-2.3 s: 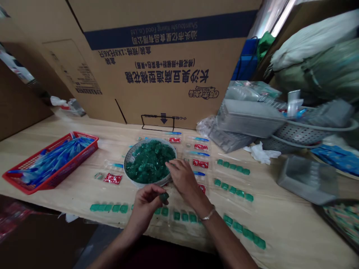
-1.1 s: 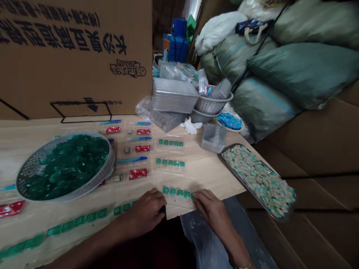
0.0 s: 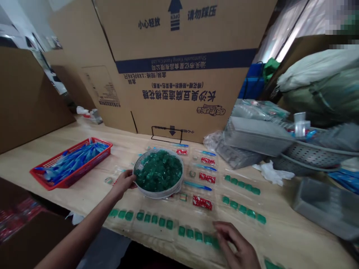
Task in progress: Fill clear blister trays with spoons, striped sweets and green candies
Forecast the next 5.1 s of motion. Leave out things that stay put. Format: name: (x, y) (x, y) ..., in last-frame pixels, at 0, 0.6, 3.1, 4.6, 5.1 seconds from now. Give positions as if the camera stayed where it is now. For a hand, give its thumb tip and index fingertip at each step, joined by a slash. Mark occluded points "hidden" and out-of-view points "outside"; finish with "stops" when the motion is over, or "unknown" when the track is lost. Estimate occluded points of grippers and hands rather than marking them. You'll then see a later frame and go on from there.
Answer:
white basket of green candies: (159, 172) (159, 174) hidden (97, 163) (97, 163)
clear insert of green candies: (275, 265) hidden outside (222, 258) (211, 233)
left hand: (137, 178)/(139, 173) (134, 176)/(139, 173) (169, 217)/(171, 206) (189, 248)/(201, 244) (182, 225)/(187, 217)

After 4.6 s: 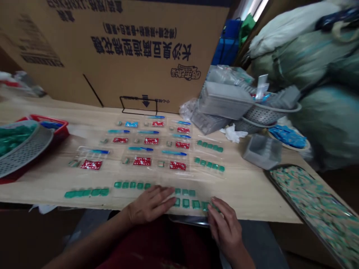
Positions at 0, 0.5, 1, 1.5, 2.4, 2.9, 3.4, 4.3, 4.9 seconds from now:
clear insert of green candies: (191, 204) (183, 189) (177, 186) (188, 190) (196, 190) (203, 193) (220, 195) (220, 195) (220, 205)
clear insert of green candies: (181, 191) (181, 191) (181, 191) hidden hidden (153, 182) (157, 187) (175, 165) (183, 173)
left hand: (164, 205)/(174, 200) (157, 189)/(162, 182) (159, 183)/(162, 177) (173, 191)/(177, 182) (179, 189)/(179, 176) (133, 179)/(133, 174) (137, 181)/(135, 176) (158, 162)/(164, 159) (168, 181)/(173, 180)
right hand: (213, 215)/(208, 208) (204, 195)/(203, 185) (194, 184)/(192, 176) (204, 189)/(201, 182) (215, 191)/(216, 181) (207, 199)/(204, 189) (174, 182)/(166, 170) (192, 170)/(185, 167) (234, 220)/(232, 202)

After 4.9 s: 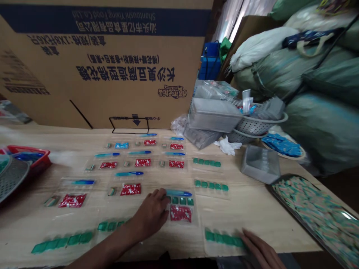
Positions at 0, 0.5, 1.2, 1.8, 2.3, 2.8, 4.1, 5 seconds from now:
clear insert of green candies: (226, 239) (222, 215) (173, 162) (179, 163) (173, 168) stops
clear insert of green candies: (211, 185) (211, 185) (211, 185) (211, 187) (222, 194) (193, 157) (180, 147) (181, 149)
left hand: (163, 213)/(169, 211) (168, 187)/(169, 168) (159, 167)/(160, 158) (164, 167)/(170, 165) unknown
right hand: (246, 261)/(240, 236) (238, 220)/(234, 202) (188, 164)/(186, 159) (220, 201)/(219, 184) (227, 209)/(228, 194) (209, 168)/(203, 157) (205, 169)/(205, 160) unknown

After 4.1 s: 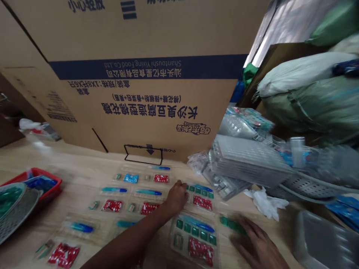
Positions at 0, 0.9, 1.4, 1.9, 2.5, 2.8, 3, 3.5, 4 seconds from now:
clear insert of green candies: (236, 226) (249, 258) (159, 172) (160, 171) (162, 174) stops
left hand: (185, 193)/(187, 189) (224, 246)/(233, 237) (143, 171)/(146, 163) (146, 173)/(150, 168) outside outside outside outside outside

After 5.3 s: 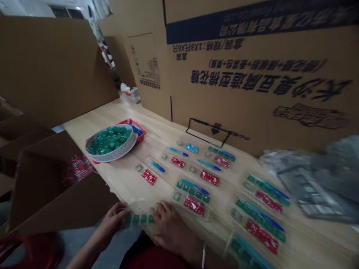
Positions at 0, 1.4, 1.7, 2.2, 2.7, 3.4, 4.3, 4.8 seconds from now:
clear insert of green candies: (247, 256) (247, 256) (247, 256) (247, 256) (247, 256) (258, 268) (259, 212) (256, 217)
clear insert of green candies: (140, 219) (208, 167) (215, 163) (224, 152) (196, 189) (199, 197) (199, 198) (197, 200)
blister tray with spoon and red packet: (248, 259) (248, 259) (248, 259) (248, 259) (248, 259) outside (255, 223) (253, 228)
blister tray with spoon and red packet: (258, 229) (258, 229) (258, 229) (258, 229) (258, 229) (258, 229) (244, 225) (247, 231)
blister tray with spoon and red packet: (207, 173) (207, 173) (215, 168) (223, 157) (194, 197) (197, 204) (195, 206) (196, 208)
left hand: (131, 207)/(130, 206) (194, 160)/(196, 156) (200, 154)/(201, 148) (210, 148)/(209, 141) (183, 187)/(180, 173) (194, 197)/(195, 183) (196, 193)/(192, 185) (182, 194)/(179, 179)
right hand: (150, 239)/(150, 211) (221, 172)/(224, 166) (231, 167)/(232, 161) (238, 159)/(237, 157) (216, 210)/(218, 196) outside/(251, 268) (254, 251)/(257, 208) (265, 257)/(261, 211)

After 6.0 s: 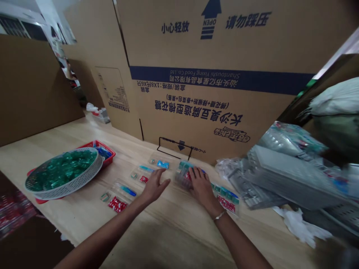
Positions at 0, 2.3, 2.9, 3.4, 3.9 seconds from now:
clear insert of green candies: (188, 168) (202, 160) stops
blister tray with spoon and red packet: (188, 174) (201, 164) stops
stack of empty clear inserts: hidden (322, 262) outside outside outside
left hand: (167, 180)/(164, 171) (206, 250)/(211, 230) (263, 246)/(250, 233) outside outside/(285, 267)
right hand: (193, 187)/(190, 169) outside/(356, 267) outside outside outside

